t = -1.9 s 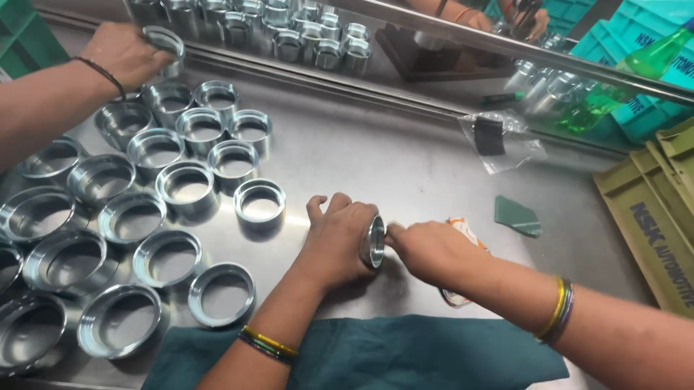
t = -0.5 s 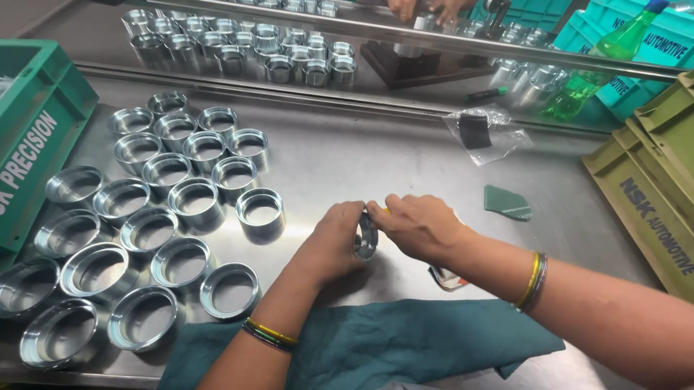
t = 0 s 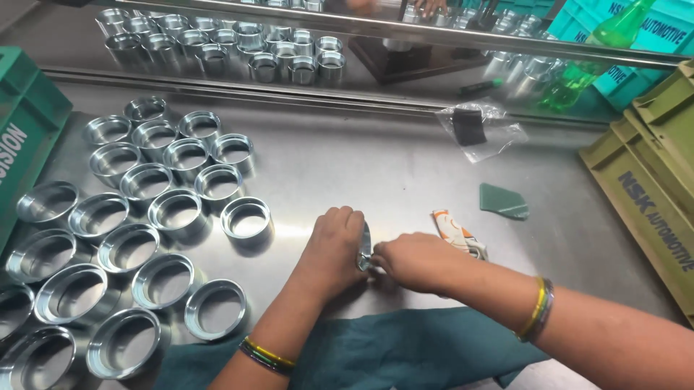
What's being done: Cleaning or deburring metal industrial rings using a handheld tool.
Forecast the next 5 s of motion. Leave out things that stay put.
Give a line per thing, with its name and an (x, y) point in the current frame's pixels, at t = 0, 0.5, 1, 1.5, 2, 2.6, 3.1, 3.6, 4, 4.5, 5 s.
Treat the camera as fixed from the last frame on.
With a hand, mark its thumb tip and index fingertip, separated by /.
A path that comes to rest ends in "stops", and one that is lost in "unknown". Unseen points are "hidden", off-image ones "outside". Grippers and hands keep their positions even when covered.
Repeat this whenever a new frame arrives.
shiny steel ring: (363, 247) (370, 249) (369, 254) (366, 252) (361, 243) (357, 253) (358, 251) (361, 251) (363, 252) (369, 261) (373, 260)
yellow-handled deburring tool: hidden hidden hidden hidden hidden hidden (386, 243) (369, 229) (376, 239) (386, 250) hidden
left hand: (369, 265)/(363, 233) (372, 267)/(368, 238) (368, 264)/(368, 236) (364, 259)/(365, 235) (375, 275)/(356, 220) (371, 291)/(356, 238) (376, 283)/(355, 249) (375, 285)/(357, 240) (372, 283)/(361, 239) (376, 286)/(363, 245) (377, 289)/(367, 247)
right hand: (376, 264)/(384, 261) (376, 269)/(387, 270) (385, 252)/(390, 243) (378, 243)/(387, 230) (381, 246)/(391, 255) (383, 243)/(384, 248) (382, 253)/(391, 249) (373, 235)/(375, 229) (376, 239)/(367, 220) (383, 261)/(398, 252) (386, 247)/(382, 231)

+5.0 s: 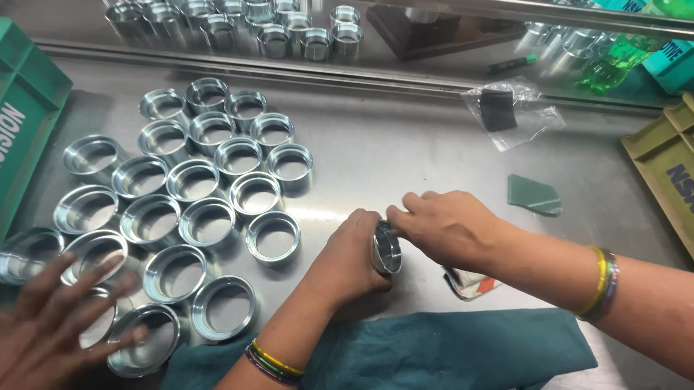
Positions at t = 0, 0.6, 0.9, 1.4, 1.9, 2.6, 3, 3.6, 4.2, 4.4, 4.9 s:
shiny steel ring: (386, 247) (389, 255) (389, 260) (392, 256) (384, 262) (387, 244) (391, 251) (395, 259) (395, 260) (396, 252) (391, 256)
yellow-handled deburring tool: hidden hidden hidden hidden hidden hidden (408, 262) (409, 273) (406, 269) (411, 244) (401, 273)
left hand: (390, 278)/(380, 233) (388, 279)/(382, 238) (394, 270)/(384, 237) (387, 268)/(385, 238) (385, 300)/(388, 232) (390, 269)/(380, 224) (397, 273)/(387, 215) (403, 273)/(395, 225) (399, 279)/(398, 228) (393, 270)/(396, 227) (394, 267)/(397, 220)
right hand: (401, 233)/(396, 215) (399, 242)/(401, 218) (399, 279)/(421, 280) (402, 259)/(421, 261) (401, 270)/(417, 263) (403, 233)/(394, 209) (406, 271)/(422, 265) (407, 275)/(427, 274) (405, 274)/(427, 278) (406, 252)/(427, 249) (401, 273)/(422, 279)

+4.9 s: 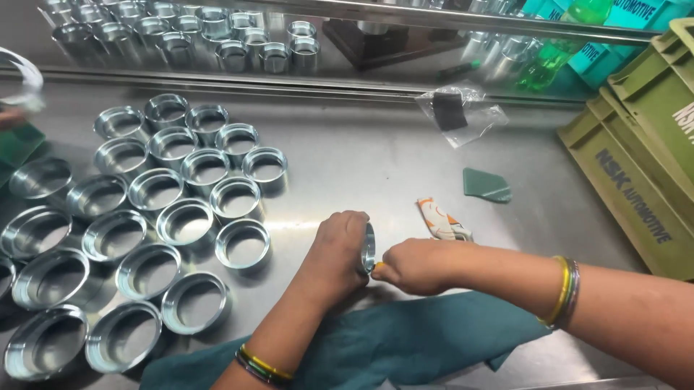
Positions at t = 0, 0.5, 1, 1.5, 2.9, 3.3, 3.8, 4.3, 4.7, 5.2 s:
shiny steel ring: (368, 249) (374, 247) (365, 252) (371, 236) (363, 244) (365, 246) (369, 250) (366, 230) (349, 198) (322, 149)
yellow-handled deburring tool: (380, 266) (386, 253) (387, 254) (383, 234) (377, 223) (379, 261) (384, 248) (447, 235) (497, 225) (489, 227)
white and orange rag: (444, 223) (444, 223) (444, 223) (444, 223) (444, 223) (444, 223) (444, 223) (442, 252) (457, 256) (456, 262)
left hand: (371, 260)/(371, 214) (376, 263)/(374, 217) (369, 276)/(364, 221) (373, 253)/(369, 207) (359, 261)/(366, 223) (366, 263)/(370, 218) (365, 262)/(373, 222) (369, 250)/(371, 198) (396, 164)/(419, 148) (335, 188)/(314, 129)
right hand: (379, 266)/(399, 271) (383, 257)/(405, 263) (392, 259)/(401, 250) (381, 241)/(395, 240) (375, 238)/(390, 224) (372, 264)/(390, 270) (377, 251)/(397, 258) (442, 208)/(445, 234) (479, 222)/(479, 239) (486, 226)/(478, 232)

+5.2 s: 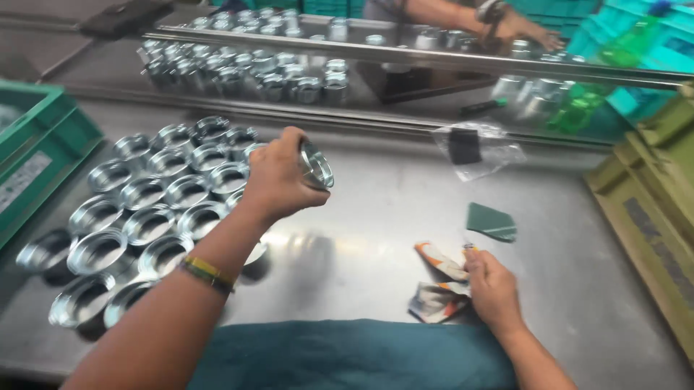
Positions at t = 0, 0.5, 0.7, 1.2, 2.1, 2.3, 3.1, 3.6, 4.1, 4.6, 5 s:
shiny steel ring: (313, 165) (193, 182) (174, 182) (175, 200) (255, 219) (272, 224) (343, 243) (341, 247) (344, 248) (349, 249) (351, 253)
yellow-handled deburring tool: (471, 252) (476, 250) (505, 253) (486, 254) (590, 232) (517, 271) (451, 281) stops
white and orange rag: (441, 285) (454, 273) (478, 268) (460, 274) (560, 238) (493, 283) (439, 244) stops
left hand: (322, 199)/(308, 148) (231, 188)/(175, 168) (208, 181)/(162, 168) (224, 204)/(179, 179) (281, 233)/(224, 183) (299, 245)/(256, 189) (361, 267)/(331, 209) (359, 275)/(336, 208) (356, 277)/(338, 209) (361, 274)/(345, 207) (358, 280)/(346, 222)
right hand: (474, 253)/(469, 260) (481, 254)/(488, 259) (487, 253)/(494, 261) (492, 252)/(496, 266) (511, 247)/(523, 240) (511, 280)/(532, 265) (346, 277)/(356, 235) (333, 290)/(328, 252) (358, 277)/(348, 242) (361, 285)/(355, 252) (441, 288)/(451, 265)

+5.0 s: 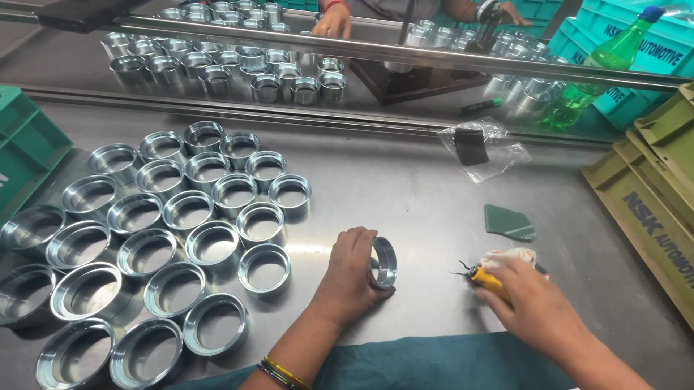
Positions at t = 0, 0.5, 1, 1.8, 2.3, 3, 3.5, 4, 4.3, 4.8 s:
shiny steel ring: (382, 263) (384, 265) (387, 270) (392, 275) (410, 287) (406, 267) (390, 263) (395, 269) stops
yellow-handled deburring tool: (490, 282) (493, 273) (419, 268) (411, 289) hidden hidden (434, 249) (412, 264) stops
left hand: (389, 291)/(374, 231) (385, 287)/(378, 234) (388, 296)/(384, 241) (388, 289)/(390, 249) (399, 286)/(401, 259) (449, 270)/(458, 253) (390, 282)/(389, 234) (395, 284)/(394, 239) stops
right hand: (473, 292)/(479, 267) (488, 284)/(494, 260) (423, 275)/(417, 258) (408, 291)/(416, 284) (427, 296)/(438, 294) (424, 266)/(426, 264) (418, 268)/(418, 261) (407, 273)/(412, 258) (406, 276)/(427, 273) (402, 271)/(424, 272)

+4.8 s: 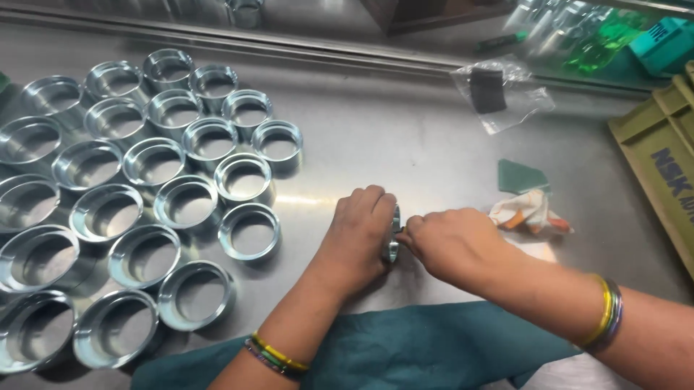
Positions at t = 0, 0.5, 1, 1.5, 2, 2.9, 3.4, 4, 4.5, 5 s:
shiny steel ring: (394, 233) (391, 231) (383, 240) (388, 234) (380, 229) (386, 211) (361, 205) (357, 210) (266, 168) hidden
yellow-handled deburring tool: (403, 231) hidden hidden hidden (436, 219) (469, 194) (481, 196) (484, 201) (532, 223) (539, 229)
white and orange rag: (528, 213) (528, 213) (528, 213) (528, 213) (528, 213) (528, 213) (528, 213) (528, 213) (512, 204) (521, 209)
left hand: (387, 250)/(393, 206) (390, 242)/(392, 202) (387, 245)/(387, 199) (385, 243)/(392, 197) (384, 249)/(380, 199) (385, 207)/(367, 185) (375, 227)/(347, 175) (384, 235)/(342, 172) (308, 170)/(247, 142) unknown
right hand: (397, 237)/(419, 238) (402, 230)/(425, 232) (392, 238)/(414, 236) (399, 229)/(422, 232) (429, 202)/(429, 227) (460, 196)/(470, 186) (470, 198)/(480, 189) (475, 203)/(484, 194) (524, 222)/(533, 212) (526, 227)/(536, 217)

